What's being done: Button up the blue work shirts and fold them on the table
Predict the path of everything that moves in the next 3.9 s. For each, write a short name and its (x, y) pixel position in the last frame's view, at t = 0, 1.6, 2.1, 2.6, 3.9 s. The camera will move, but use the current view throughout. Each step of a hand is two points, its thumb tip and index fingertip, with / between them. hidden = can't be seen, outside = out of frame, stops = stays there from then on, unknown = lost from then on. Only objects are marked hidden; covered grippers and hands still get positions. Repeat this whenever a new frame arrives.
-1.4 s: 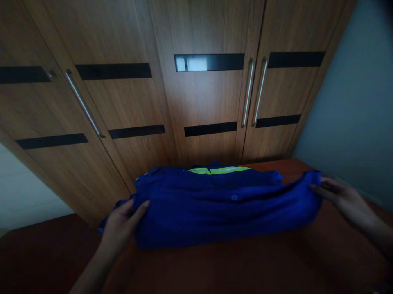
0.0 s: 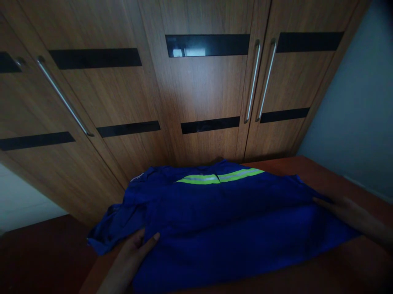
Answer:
blue work shirt with reflective stripe: (236, 222) (242, 228) (239, 227) (244, 229) (244, 229)

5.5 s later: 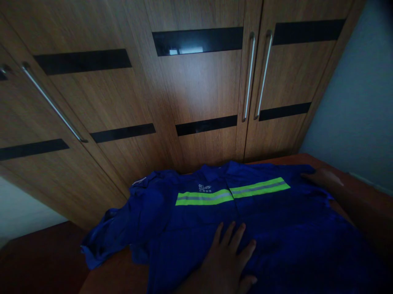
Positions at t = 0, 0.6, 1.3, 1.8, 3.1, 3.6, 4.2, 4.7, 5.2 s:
blue work shirt with reflective stripe: hidden hidden (248, 234) (251, 237) hidden (245, 241) (243, 237) (240, 229) (239, 224)

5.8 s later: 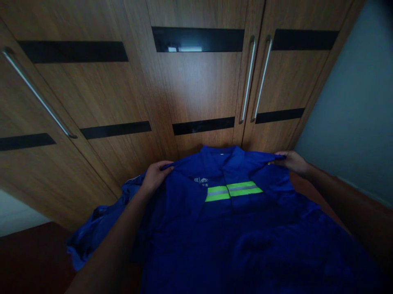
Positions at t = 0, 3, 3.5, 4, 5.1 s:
blue work shirt with reflective stripe: (236, 225) (249, 268) (248, 264) (244, 257) (246, 258)
left hand: (176, 168)/(175, 164) (168, 227)/(164, 215) (164, 231)/(156, 220) (161, 231)/(155, 221) (157, 234)/(151, 223)
right hand: (271, 164)/(272, 162) (306, 204)/(298, 203) (308, 206)/(305, 207) (309, 204)/(308, 199) (311, 207)/(317, 195)

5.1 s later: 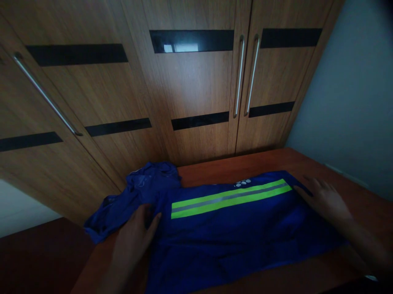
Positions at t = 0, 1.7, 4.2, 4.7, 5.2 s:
blue work shirt with reflective stripe: (236, 229) (250, 220) (213, 228) (214, 229) (208, 228)
left hand: (161, 212)/(155, 206) (248, 215)/(236, 192) outside/(286, 272) unknown
right hand: (294, 187)/(300, 177) (304, 179)/(306, 184) (189, 199)/(193, 181) (177, 218)/(181, 196) (218, 219)/(209, 202)

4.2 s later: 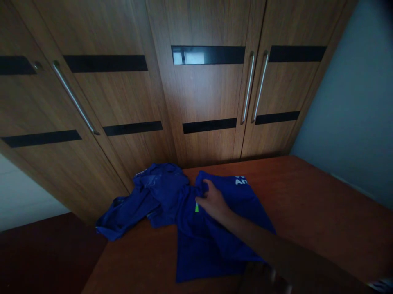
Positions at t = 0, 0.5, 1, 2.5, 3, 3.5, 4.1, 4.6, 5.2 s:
blue work shirt with reflective stripe: (222, 227) (222, 228) (218, 227) (241, 223) (239, 223) (240, 224) (240, 224) (260, 197) (270, 181)
right hand: (200, 199)/(203, 181) (187, 216)/(191, 195) (227, 218)/(219, 202) (211, 211)/(207, 196) (219, 201)/(215, 198) (236, 202)/(234, 186) (246, 230)/(245, 208) (264, 201)/(263, 187) (256, 189)/(260, 179)

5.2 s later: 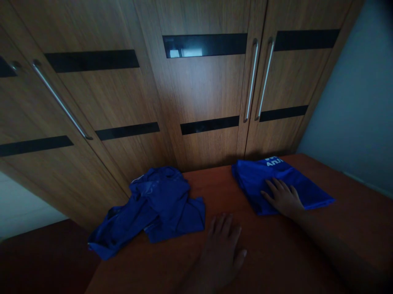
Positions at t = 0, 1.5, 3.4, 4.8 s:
blue work shirt with reflective stripe: (279, 185) (277, 182) (305, 181) (305, 181)
plain blue work garment with white label: (152, 208) (152, 208) (215, 240) (211, 231)
left hand: (248, 255)/(244, 229) (244, 256)/(243, 230) (216, 226)/(217, 211) (170, 193)/(176, 189)
right hand: (263, 193)/(266, 181) (242, 185)/(245, 174) (233, 195)/(230, 187) (264, 182)/(264, 181)

